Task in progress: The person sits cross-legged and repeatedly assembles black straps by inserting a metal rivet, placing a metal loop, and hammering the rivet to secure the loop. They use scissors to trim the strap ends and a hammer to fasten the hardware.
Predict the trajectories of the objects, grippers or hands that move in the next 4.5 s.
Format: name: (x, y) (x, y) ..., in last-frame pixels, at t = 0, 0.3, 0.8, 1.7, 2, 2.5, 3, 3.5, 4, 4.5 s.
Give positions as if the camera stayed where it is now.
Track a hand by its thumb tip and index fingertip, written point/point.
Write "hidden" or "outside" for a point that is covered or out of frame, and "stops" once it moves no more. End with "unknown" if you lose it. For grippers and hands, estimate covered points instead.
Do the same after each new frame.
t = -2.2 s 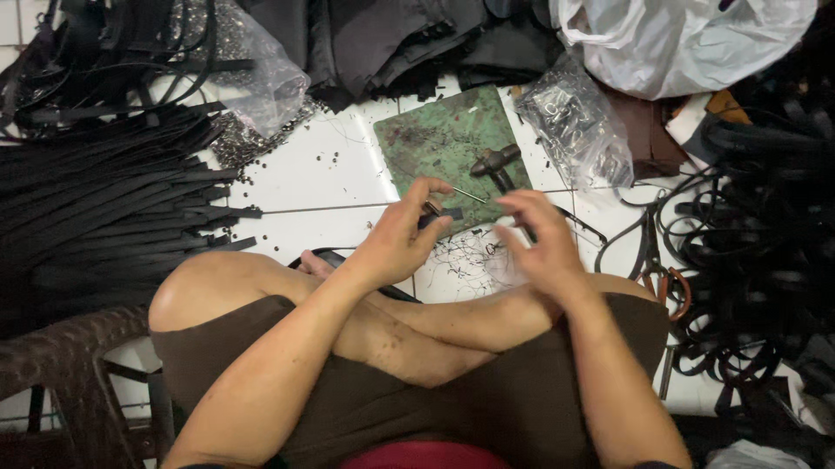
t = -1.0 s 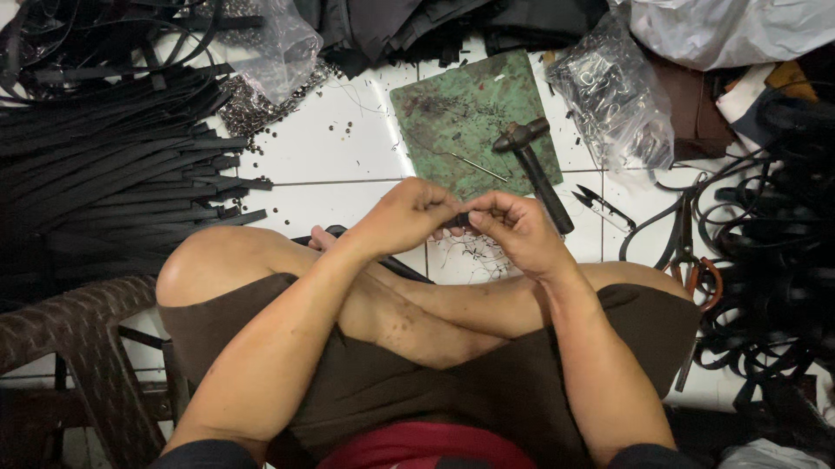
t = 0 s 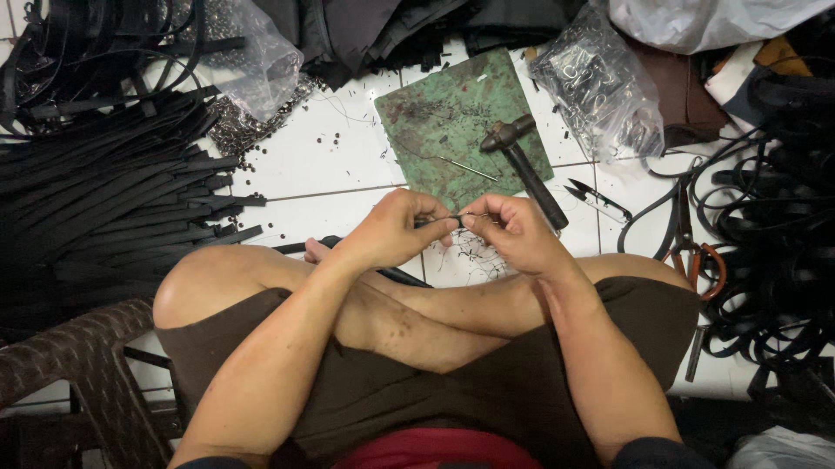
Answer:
black strap: (441, 219) (439, 216) (438, 216) (316, 209) (382, 200) (429, 191) (430, 195) (469, 254) (460, 246) (456, 214)
small metal swivel clasp: (467, 218) (474, 214) (475, 213) (441, 196) (440, 189) (444, 195) (449, 202) (463, 233) (480, 274) hidden
left hand: (452, 229)/(455, 236) (452, 222)/(455, 222) (452, 222)/(456, 223) (200, 218)/(200, 214) (368, 240)/(380, 207) (403, 204)/(402, 211) (416, 207)/(417, 203) (466, 269)/(460, 265) (458, 260)/(455, 257) (452, 230)/(445, 217)
right hand: (464, 222)/(460, 219) (470, 227)/(469, 217) (468, 220)/(464, 216) (429, 196)/(432, 203) (428, 191)/(437, 197) (433, 194)/(442, 197) (441, 210)/(443, 208) (491, 266)/(488, 243) (544, 212)/(547, 220) (468, 236)/(461, 234)

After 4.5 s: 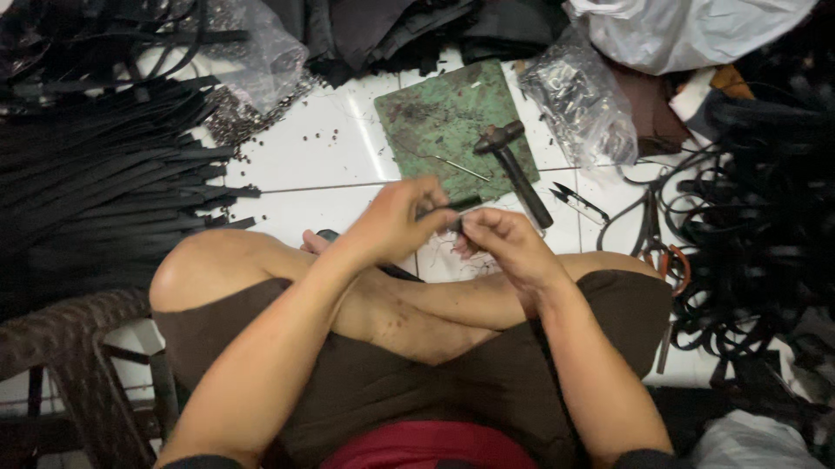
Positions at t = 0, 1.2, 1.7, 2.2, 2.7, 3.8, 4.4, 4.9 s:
black strap: (455, 206) (343, 199) stops
left hand: (453, 220)/(445, 208) (411, 178)/(410, 179) (414, 184)/(415, 184) stops
right hand: (465, 228)/(458, 226) (435, 191)/(437, 190) (434, 191)/(436, 189) (442, 188)/(440, 187) (430, 196)/(425, 177) (432, 192)/(430, 179) stops

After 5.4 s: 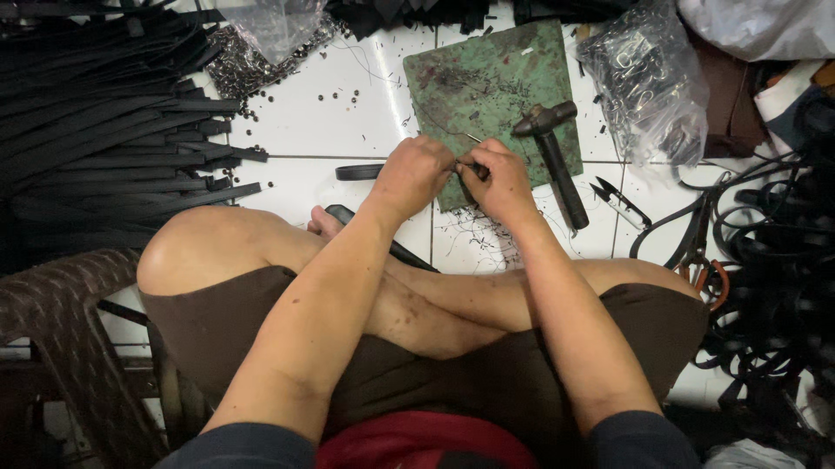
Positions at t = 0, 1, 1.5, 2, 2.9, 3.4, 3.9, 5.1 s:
hammer with black handle: (555, 156) (555, 156) (555, 156) (555, 156) (555, 156) (555, 156) (555, 156) (491, 177)
thin metal punch rod: (475, 138) (503, 150) (494, 140) (518, 146) (487, 153) (480, 155) (469, 155) (460, 161)
left hand: (445, 172)/(445, 170) (446, 168)/(443, 173) (446, 172)/(449, 164) (446, 173)/(446, 154) (446, 173)/(445, 150) (444, 172)/(446, 147) (467, 164)/(474, 153) (457, 170)/(454, 173)
right hand: (459, 169)/(459, 163) (486, 154)/(492, 147) (483, 153)/(492, 134) (503, 143)/(502, 140) (475, 154)/(467, 156) (469, 155)/(463, 162) (466, 168)/(460, 165) (483, 192)/(501, 200)

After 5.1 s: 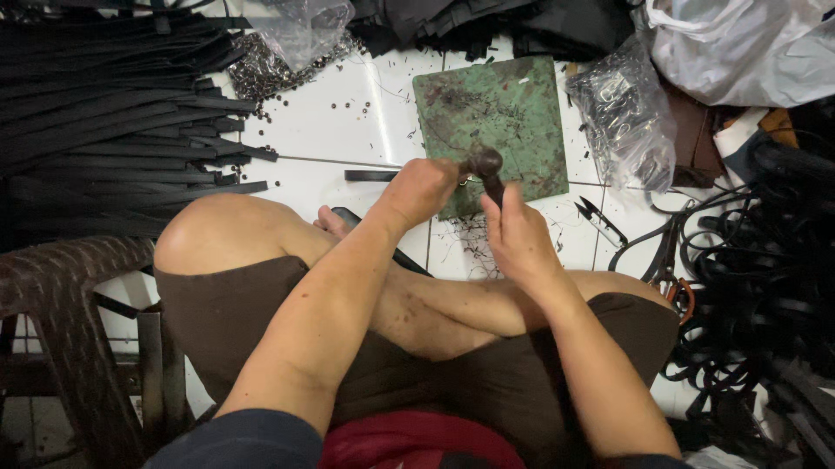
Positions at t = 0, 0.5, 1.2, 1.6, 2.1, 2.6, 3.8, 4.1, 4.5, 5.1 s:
hammer with black handle: (492, 184) (491, 176) (540, 169) stops
thin metal punch rod: (461, 171) (460, 182) (459, 200) hidden hidden hidden (492, 157) (500, 165) (512, 171) (512, 171)
black strap: (372, 175) (373, 178) (373, 190) (515, 228) (505, 266) (128, 104) hidden hidden hidden hidden
small metal swivel clasp: (465, 181) (467, 178) (470, 174) (528, 233) (534, 278) hidden hidden hidden hidden hidden
black strap: hidden hidden hidden hidden hidden hidden hidden (207, 144) (419, 216) (500, 211)
left hand: (456, 180)/(453, 183) (454, 179)/(456, 177) (448, 184)/(443, 173) (507, 245)/(502, 243) (501, 300)/(525, 287) (28, 22)/(55, 22) (172, 129)/(162, 120) (183, 135)/(172, 122) (383, 245)/(400, 229) (495, 208)/(493, 231)
right hand: (485, 197)/(499, 206) (489, 188)/(507, 195) (477, 192)/(482, 200) (504, 240)/(499, 258) (496, 269)/(490, 274) (495, 209)/(495, 221) (503, 170)/(506, 160) (509, 180)/(513, 166) (479, 246)/(495, 206) (630, 216)/(638, 212)

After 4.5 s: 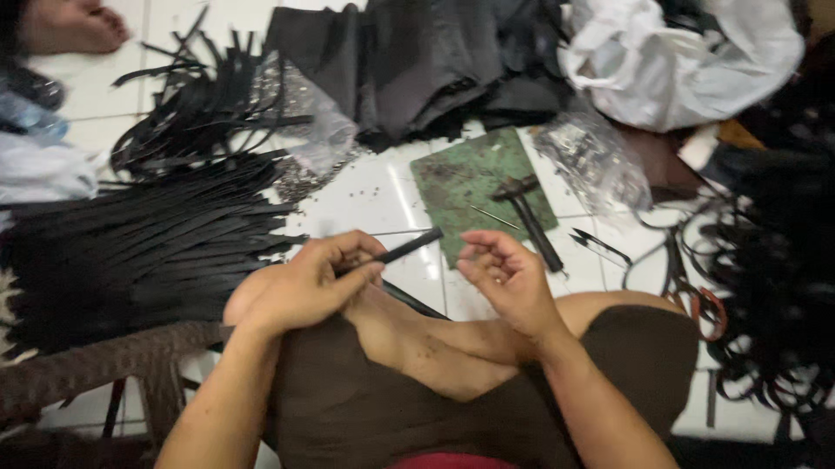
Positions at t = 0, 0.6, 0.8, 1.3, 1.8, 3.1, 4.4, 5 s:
black strap: (401, 249) (468, 237) (467, 233) (476, 232) (477, 238) (479, 250) (489, 248) (488, 242)
large orange-handled scissors: (684, 289) (684, 289) (682, 286) (679, 278) (678, 277) (546, 287) (547, 308) (558, 296)
left hand: (377, 275)/(389, 262) (463, 235)/(467, 254) (471, 227)/(477, 255) (472, 231)/(482, 239) (475, 241)/(472, 257) (477, 257)/(486, 264) (486, 249)/(498, 253) (481, 247)/(497, 245)
right hand: (460, 268)/(467, 236) (607, 231)/(616, 227) (612, 256)/(619, 243) (675, 298)/(700, 280) (673, 298)/(696, 285) (549, 315)/(554, 282) (543, 343)/(533, 318) (558, 327)/(564, 293)

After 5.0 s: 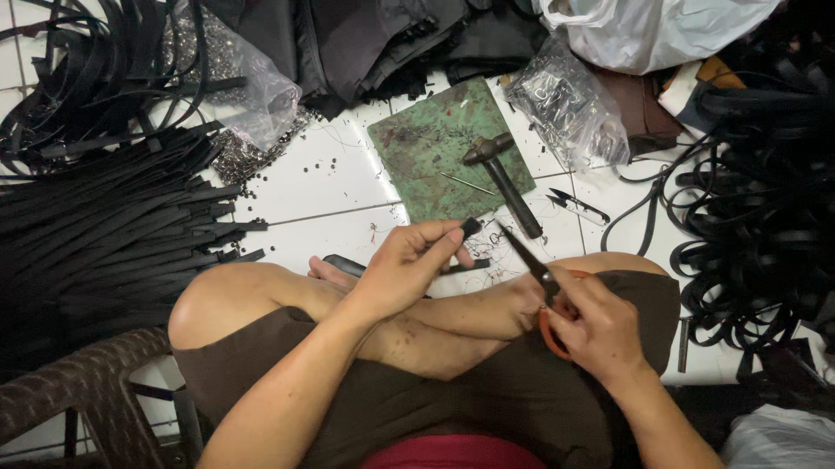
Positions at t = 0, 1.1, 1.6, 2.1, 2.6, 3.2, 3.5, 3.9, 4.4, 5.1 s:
black strap: (466, 229) (448, 215) (442, 198) (454, 206) (452, 220) (460, 233) (465, 232) stops
large orange-handled scissors: (543, 278) (692, 249) hidden hidden hidden (638, 227) stops
small metal swivel clasp: hidden hidden hidden hidden (600, 170) (481, 227) (487, 227) (486, 232) (484, 235) (481, 238)
left hand: (458, 236)/(475, 231) (447, 220)/(451, 218) (435, 207)/(441, 201) (443, 214)/(449, 207) (446, 221)/(449, 226) (447, 241)/(457, 237) (453, 241)/(463, 237) (452, 244)/(465, 240) (455, 243)/(464, 244) (463, 240)/(454, 241)
right hand: (542, 308)/(548, 272) (686, 260)/(698, 238) (647, 194)/(650, 189) (577, 168)/(583, 156) (602, 159)/(608, 142) (489, 238)/(487, 230) (491, 226)/(492, 218) (484, 228)/(478, 223) (483, 221)/(476, 219) (475, 238)/(461, 234)

